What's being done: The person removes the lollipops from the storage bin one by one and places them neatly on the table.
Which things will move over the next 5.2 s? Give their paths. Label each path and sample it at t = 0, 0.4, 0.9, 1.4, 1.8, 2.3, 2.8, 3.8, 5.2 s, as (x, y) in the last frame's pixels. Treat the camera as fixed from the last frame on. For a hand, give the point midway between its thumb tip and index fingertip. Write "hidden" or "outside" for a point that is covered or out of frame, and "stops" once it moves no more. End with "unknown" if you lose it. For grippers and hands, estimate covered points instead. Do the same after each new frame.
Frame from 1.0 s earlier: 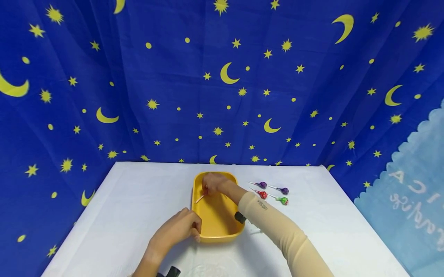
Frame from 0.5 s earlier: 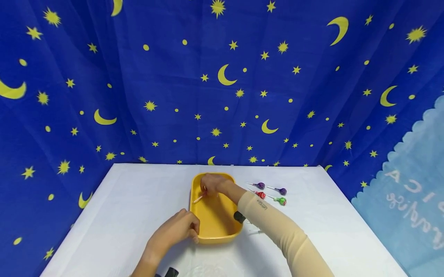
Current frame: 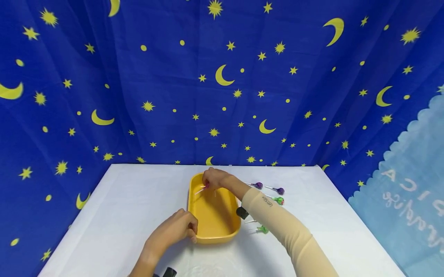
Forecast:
pink lollipop: (206, 186) (211, 183) (230, 178) (257, 182) (272, 187) (275, 190) (281, 201) (279, 208) (282, 209)
right hand: (205, 189) (210, 185) (225, 180) (253, 184) (267, 188) (271, 193) (276, 204) (275, 210) (257, 183)

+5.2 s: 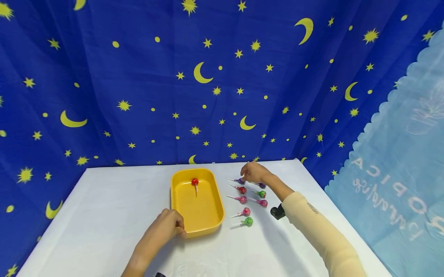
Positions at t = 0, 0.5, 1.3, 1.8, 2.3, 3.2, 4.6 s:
red lollipop: (195, 182) (195, 182) (195, 182) (192, 182) (193, 187) (197, 183) (239, 189)
right hand: (240, 179) (216, 174) (194, 178) (191, 185) (193, 191) (196, 186) (235, 193)

